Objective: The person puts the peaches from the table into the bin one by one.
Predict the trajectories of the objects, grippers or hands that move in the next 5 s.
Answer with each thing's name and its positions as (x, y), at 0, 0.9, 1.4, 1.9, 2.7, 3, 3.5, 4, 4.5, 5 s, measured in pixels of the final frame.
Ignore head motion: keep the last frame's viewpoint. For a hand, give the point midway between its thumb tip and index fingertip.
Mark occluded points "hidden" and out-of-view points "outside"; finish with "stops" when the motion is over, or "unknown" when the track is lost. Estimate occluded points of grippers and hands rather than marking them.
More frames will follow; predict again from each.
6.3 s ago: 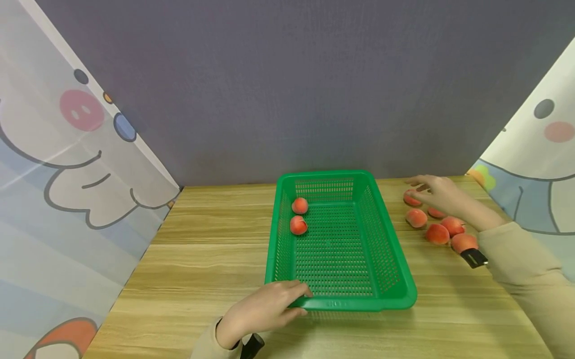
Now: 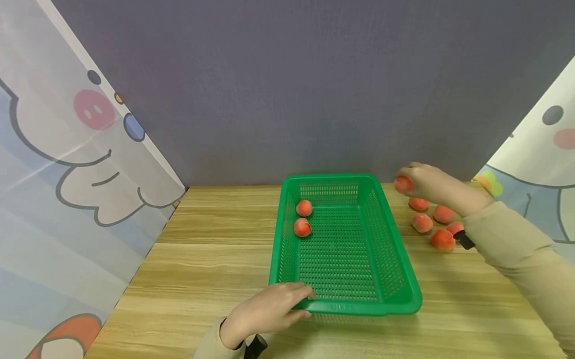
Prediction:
pink peach: (405, 183) (353, 192) (335, 199) (320, 207) (308, 227) (305, 232) (303, 239) (303, 245) (303, 249) (303, 250)
right hand: (404, 188) (350, 195) (333, 202) (317, 213) (304, 234) (301, 241) (300, 247) (300, 253) (301, 257) (300, 259)

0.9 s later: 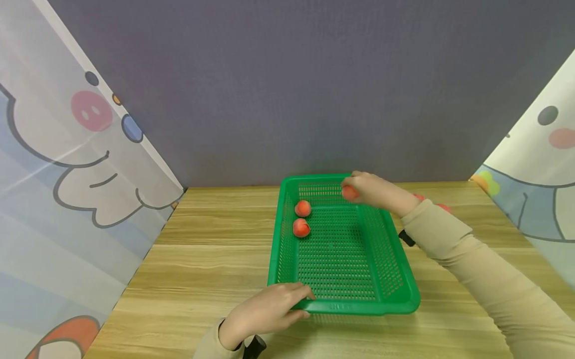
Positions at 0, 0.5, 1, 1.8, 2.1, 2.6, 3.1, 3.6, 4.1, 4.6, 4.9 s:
pink peach: (351, 192) (333, 199) (318, 207) (306, 227) (304, 232) (302, 240) (302, 245) (301, 249) stops
right hand: (348, 195) (331, 202) (316, 214) (302, 234) (300, 241) (299, 247) (299, 254) (300, 258) stops

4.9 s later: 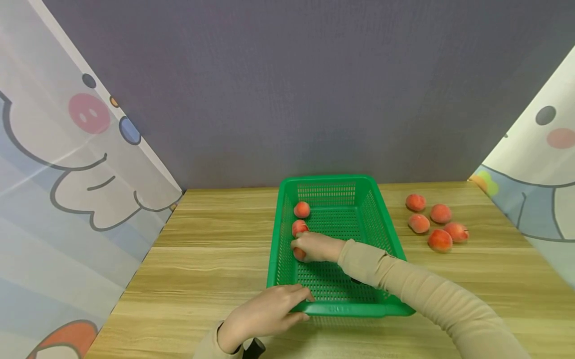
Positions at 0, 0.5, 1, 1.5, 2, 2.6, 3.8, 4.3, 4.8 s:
right hand: (298, 261) (296, 259) (293, 249) (302, 230) (324, 207) (362, 194) (427, 207) (437, 222) (438, 237)

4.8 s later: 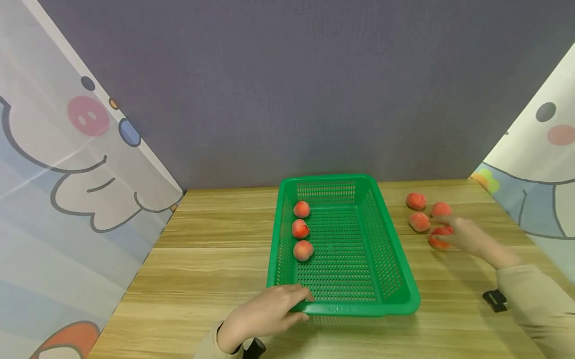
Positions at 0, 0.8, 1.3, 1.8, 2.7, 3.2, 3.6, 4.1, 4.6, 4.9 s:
deep red peach: (440, 238) (439, 238) (438, 241) (437, 237) (437, 232) (437, 224) (436, 217) (427, 210) (410, 200) (396, 197)

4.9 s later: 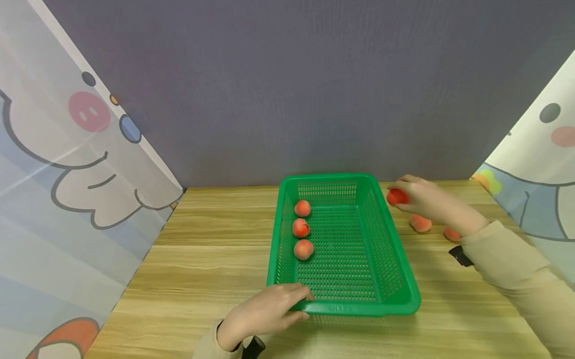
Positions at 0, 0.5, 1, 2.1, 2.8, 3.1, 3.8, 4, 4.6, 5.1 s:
deep red peach: (398, 197) (367, 197) (343, 205) (305, 242) (300, 260) (299, 265) (300, 273) stops
right hand: (398, 199) (366, 200) (341, 209) (300, 249) (297, 271) (298, 278) (298, 286) (298, 287) (297, 287) (302, 251)

